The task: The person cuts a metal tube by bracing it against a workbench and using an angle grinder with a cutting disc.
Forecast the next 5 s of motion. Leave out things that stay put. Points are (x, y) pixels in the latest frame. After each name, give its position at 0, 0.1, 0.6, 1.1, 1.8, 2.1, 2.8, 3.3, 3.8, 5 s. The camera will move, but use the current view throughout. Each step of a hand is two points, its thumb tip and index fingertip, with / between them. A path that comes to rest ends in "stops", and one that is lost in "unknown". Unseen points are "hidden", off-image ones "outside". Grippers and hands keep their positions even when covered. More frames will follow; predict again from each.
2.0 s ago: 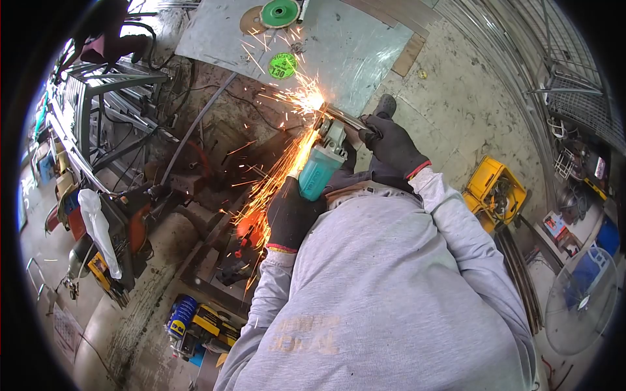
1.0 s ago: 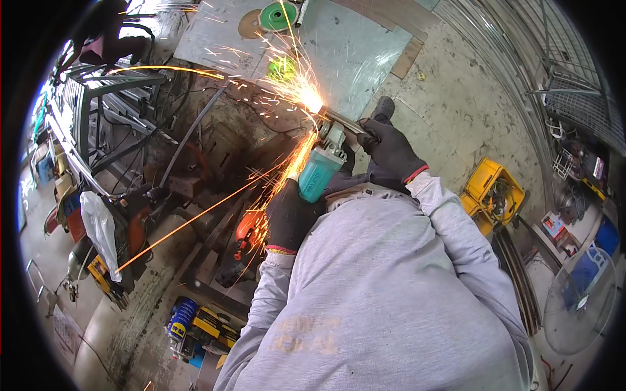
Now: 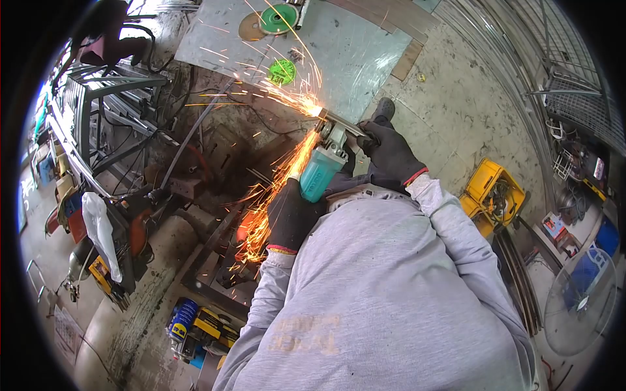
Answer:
teal angle grinder: (323, 167) (323, 167) (323, 167) (323, 168) (303, 177) (294, 178) (304, 177) (309, 177) (313, 177) (317, 174)
left hand: (325, 199)/(301, 184) (325, 199)/(301, 185) (326, 199)/(300, 183) (325, 201)/(300, 187) (316, 205)/(293, 185) (308, 206)/(287, 190) (311, 206)/(291, 187) (313, 205)/(293, 184) (319, 205)/(297, 183) (320, 206)/(301, 182)

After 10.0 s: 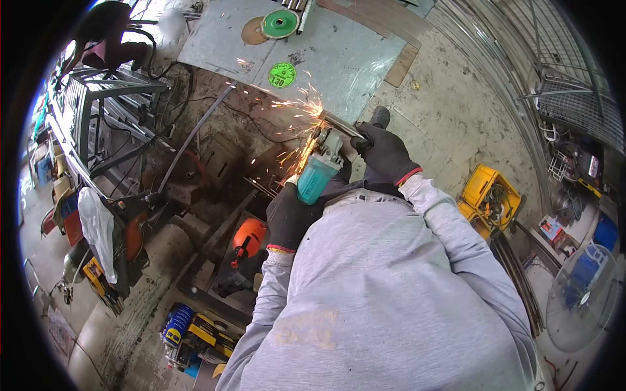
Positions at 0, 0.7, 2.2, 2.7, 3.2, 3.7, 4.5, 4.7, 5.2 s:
teal angle grinder: (320, 169) (320, 168) (321, 166) (302, 176) (313, 173) (320, 166) (321, 164) (321, 164) (311, 158)
short steel tube: (345, 127) (345, 127) (345, 127) (343, 129) (345, 125) (347, 121) (350, 121) (349, 120) (363, 100)
left hand: (319, 199)/(300, 181) (322, 199)/(300, 184) (324, 195)/(302, 182) (309, 205)/(287, 185) (315, 203)/(297, 181) (322, 196)/(302, 174) (325, 194)/(304, 175) (325, 194)/(304, 174) (317, 189)/(296, 166)
right hand: (354, 142)/(358, 129) (355, 142)/(358, 130) (354, 142)/(357, 130) (353, 139)/(359, 128) (353, 137)/(359, 126) (357, 134)/(360, 121) (357, 133)/(356, 122) (358, 133)/(358, 121) (367, 116)/(372, 111)

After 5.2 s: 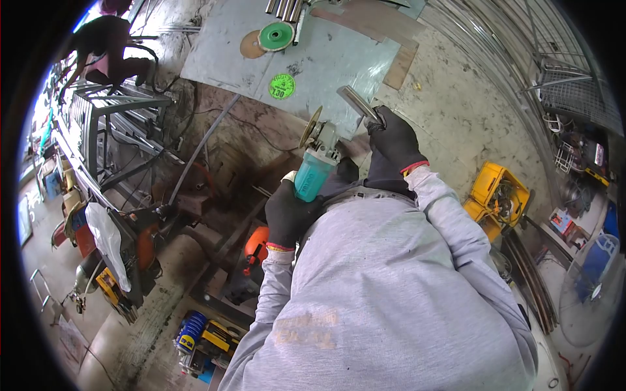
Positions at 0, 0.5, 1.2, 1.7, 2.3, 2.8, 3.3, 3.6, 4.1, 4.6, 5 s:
teal angle grinder: (315, 166) (299, 123) (320, 96) (323, 95) (325, 96) (327, 97) (325, 97) (324, 97) (325, 96) (275, 51) (207, 76)
short steel tube: (362, 106) (374, 81) (377, 85) (375, 86) (374, 87) (375, 86) (374, 86) (374, 86) (375, 86) (394, 66) (344, 37)
left hand: (322, 196)/(301, 175) (300, 157)/(281, 130) (298, 117)/(296, 89) (303, 115)/(301, 91) (307, 117)/(304, 93) (309, 118)/(303, 94) (304, 119)/(298, 97) (304, 119)/(299, 96) (306, 117)/(301, 94) (280, 90)/(269, 80) (227, 102)/(220, 99)
right hand: (367, 121)/(373, 117) (377, 98)/(376, 99) (379, 101)/(380, 101) (375, 102)/(377, 101) (375, 102)/(376, 100) (375, 101)/(376, 103) (375, 100)/(376, 104) (375, 100)/(376, 104) (374, 99)/(376, 102) (383, 83)/(397, 74) (343, 48)/(353, 40)

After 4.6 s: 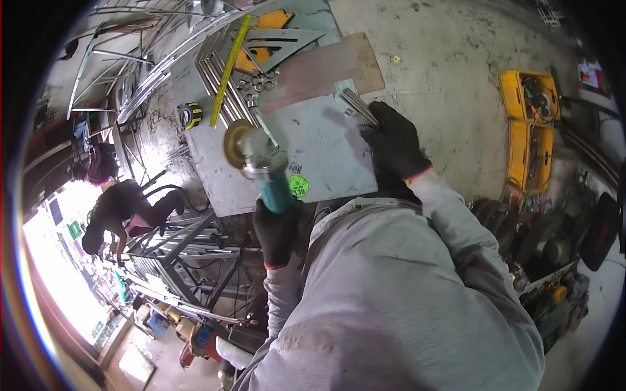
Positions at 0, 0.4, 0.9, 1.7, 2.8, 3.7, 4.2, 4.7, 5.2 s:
teal angle grinder: (269, 176) (240, 225) (258, 255) (337, 260) (366, 243) (374, 236) stops
short steel tube: (361, 109) (304, 116) (317, 114) (368, 169) (365, 184) stops
left hand: (298, 204)/(284, 198) (270, 235)/(263, 234) (282, 259)/(277, 259) (365, 264)/(354, 266) (382, 259)/(361, 253) (389, 254)/(366, 248) stops
right hand: (364, 133)/(368, 112) (311, 128)/(312, 111) (327, 127)/(325, 109) (377, 166)/(380, 174) (377, 185)/(381, 184) (375, 186)/(385, 182) stops

